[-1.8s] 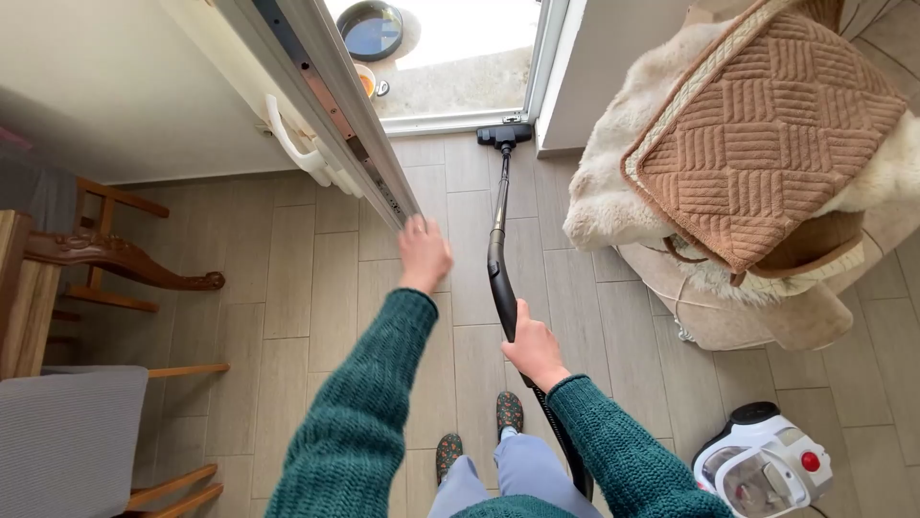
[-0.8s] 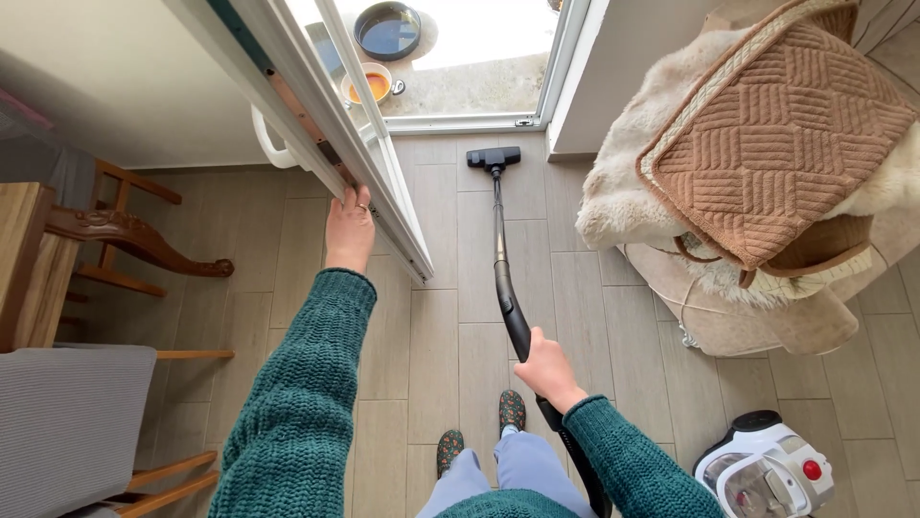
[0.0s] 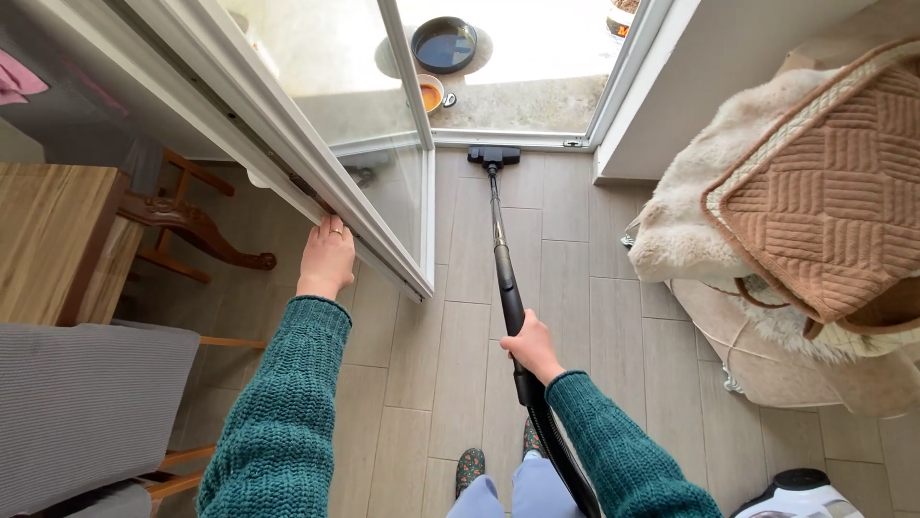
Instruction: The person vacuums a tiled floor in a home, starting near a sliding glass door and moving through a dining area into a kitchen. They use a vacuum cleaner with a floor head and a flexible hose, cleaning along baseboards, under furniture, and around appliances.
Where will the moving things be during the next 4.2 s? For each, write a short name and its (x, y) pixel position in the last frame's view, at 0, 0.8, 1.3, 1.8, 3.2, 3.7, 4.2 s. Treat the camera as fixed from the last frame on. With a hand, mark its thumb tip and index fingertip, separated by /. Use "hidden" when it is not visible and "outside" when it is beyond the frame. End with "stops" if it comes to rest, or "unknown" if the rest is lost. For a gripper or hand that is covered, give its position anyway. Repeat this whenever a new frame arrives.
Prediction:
white-framed glass door: (345, 122) (324, 136) (320, 153) (290, 275) stops
black vacuum wand with floor head: (496, 210) (458, 208) (460, 258) (467, 309) (431, 361) (423, 404) (423, 416)
black vacuum hose with curved handle: (517, 331) (467, 324) (493, 408) outside (579, 404) (546, 417) (559, 437)
left hand: (339, 262)/(341, 233) (302, 273)/(303, 236) (329, 287)/(327, 256) (506, 381)/(496, 391) (420, 506)/(410, 503) (430, 508)/(417, 514) (435, 481)/(422, 487)
right hand: (508, 347)/(515, 328) (453, 336)/(461, 318) (486, 429)/(489, 407) outside (560, 403)/(569, 399) (536, 420)/(549, 407) (550, 444)/(563, 426)

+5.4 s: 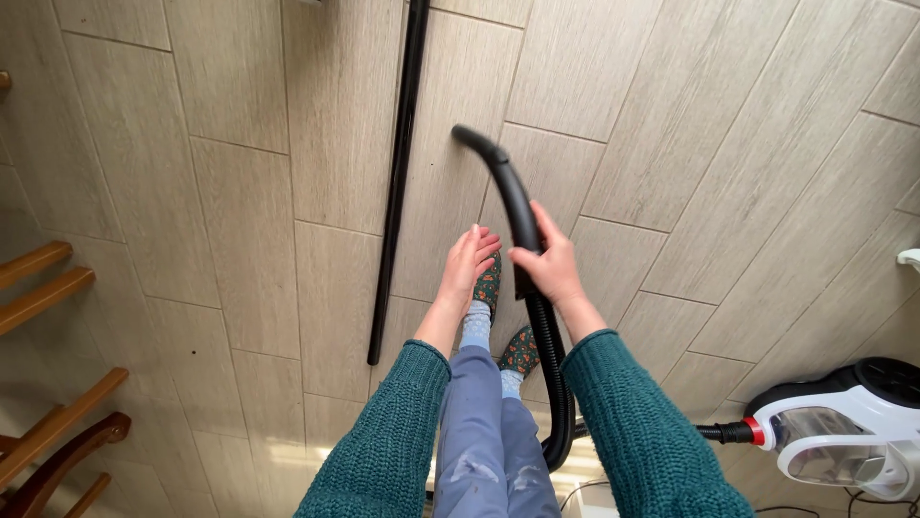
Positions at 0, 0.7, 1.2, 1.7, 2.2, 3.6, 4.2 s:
black vacuum hose with curved handle: (526, 242) (559, 266) outside outside outside outside outside
left hand: (475, 224)/(488, 228) (537, 268)/(541, 262) (769, 245)/(732, 229) outside outside outside outside
right hand: (512, 251)/(534, 200) (534, 282)/(584, 211) outside outside outside outside outside

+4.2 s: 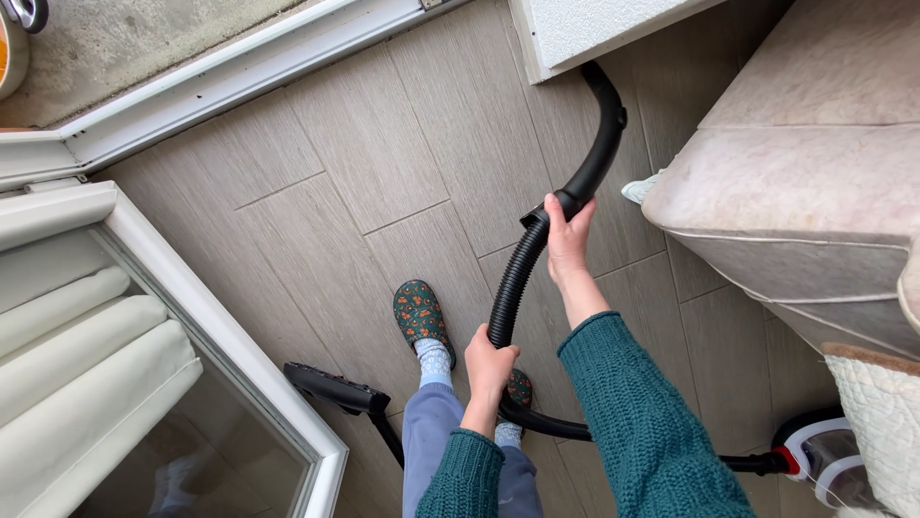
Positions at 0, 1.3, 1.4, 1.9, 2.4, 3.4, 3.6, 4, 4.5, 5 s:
black vacuum hose with curved handle: (568, 201) (637, 205) (624, 210) (573, 213) (615, 307) (687, 212) (721, 137) (704, 159) (627, 204) (568, 251)
left hand: (510, 354)/(502, 343) (610, 369)/(576, 327) (610, 374)/(575, 330) (552, 402)/(544, 365) (527, 438)/(534, 403) (583, 317)/(610, 248) (613, 240)/(625, 180) (604, 246)/(613, 190) (574, 275)/(573, 227) (541, 312)/(530, 287)
right hand: (547, 189)/(586, 182) (622, 206)/(671, 170) (616, 214)/(655, 175) (561, 218)/(597, 181) (592, 310)/(643, 287) (667, 199)/(722, 190) (708, 115)/(764, 121) (691, 140)/(734, 144) (617, 194)/(659, 183) (553, 253)/(595, 226)

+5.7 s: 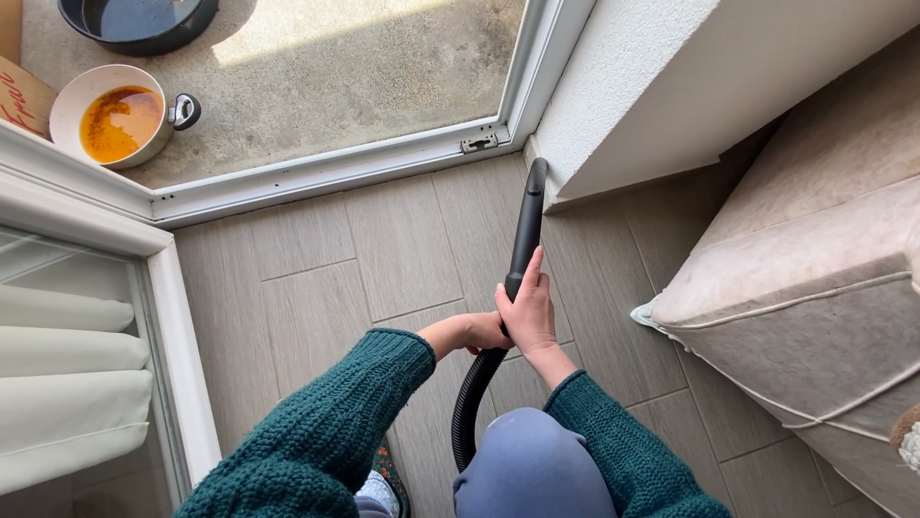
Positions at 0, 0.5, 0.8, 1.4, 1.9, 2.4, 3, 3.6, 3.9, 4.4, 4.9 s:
black vacuum hose with curved handle: (517, 282) (517, 292) (510, 260) (509, 242) (463, 264) (403, 278) (326, 285) (275, 290) (281, 289) (285, 262) (255, 257)
left hand: (521, 364)/(516, 349) (523, 363)/(518, 347) (515, 314)/(497, 311) (505, 304)/(489, 296) (481, 311)/(464, 293) (432, 319)/(417, 298) (365, 321)/(352, 300) (312, 321)/(302, 304) (317, 322)/(310, 309) (321, 293)/(312, 279) (297, 275)/(285, 265)
right hand: (500, 289)/(541, 248) (498, 299)/(540, 254) (494, 258)/(534, 224) (491, 243)/(533, 210) (443, 269)/(479, 227) (383, 293)/(404, 238) (312, 303)/(317, 243) (252, 308)/(254, 252) (262, 307)/(260, 252) (270, 279)/(271, 222) (243, 276)/(226, 219)

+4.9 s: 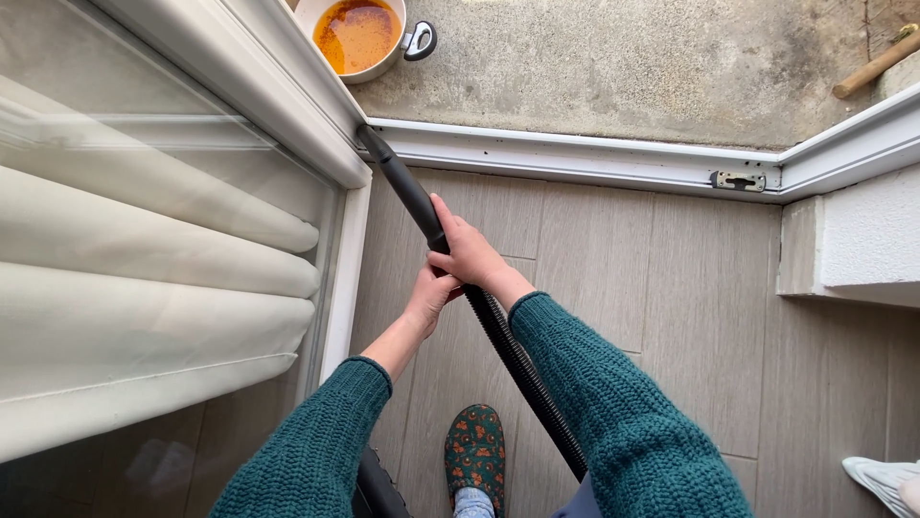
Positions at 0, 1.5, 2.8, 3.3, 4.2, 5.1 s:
black vacuum hose with curved handle: (441, 242) (538, 249) (732, 264) (844, 250) (860, 232) (702, 208)
left hand: (475, 276)/(460, 255) (552, 303)/(558, 277) (744, 326)/(743, 304) (845, 320)/(827, 299) (858, 320)/(835, 292) (707, 287)/(699, 268)
right hand: (426, 257)/(430, 196) (526, 261)/(559, 204) (703, 271)/(754, 226) (805, 253)/(847, 225) (817, 233)/(852, 221) (669, 219)/(705, 205)

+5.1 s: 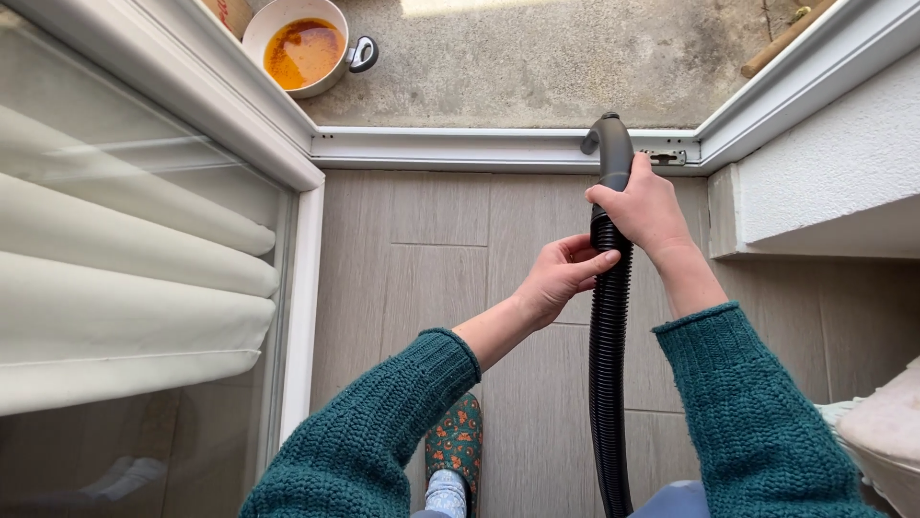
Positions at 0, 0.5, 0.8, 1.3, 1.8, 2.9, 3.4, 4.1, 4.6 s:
black vacuum hose with curved handle: (614, 184) (575, 192) (563, 211) (602, 221) (673, 246) (747, 288) (788, 259) (855, 283) (755, 279)
left hand: (621, 253)/(618, 238) (591, 264)/(577, 247) (593, 276)/(568, 265) (628, 283)/(611, 270) (700, 312)/(673, 294) (804, 364)/(760, 342) (818, 393)/(790, 343) (889, 424)/(882, 379) (820, 423)/(794, 380)
right hand: (589, 198)/(622, 183) (549, 208)/(573, 177) (542, 228)/(552, 191) (580, 239)/(595, 198) (652, 263)/(655, 221) (728, 308)/(710, 264) (757, 276)/(768, 237) (815, 290)/(832, 297) (736, 294)/(724, 252)

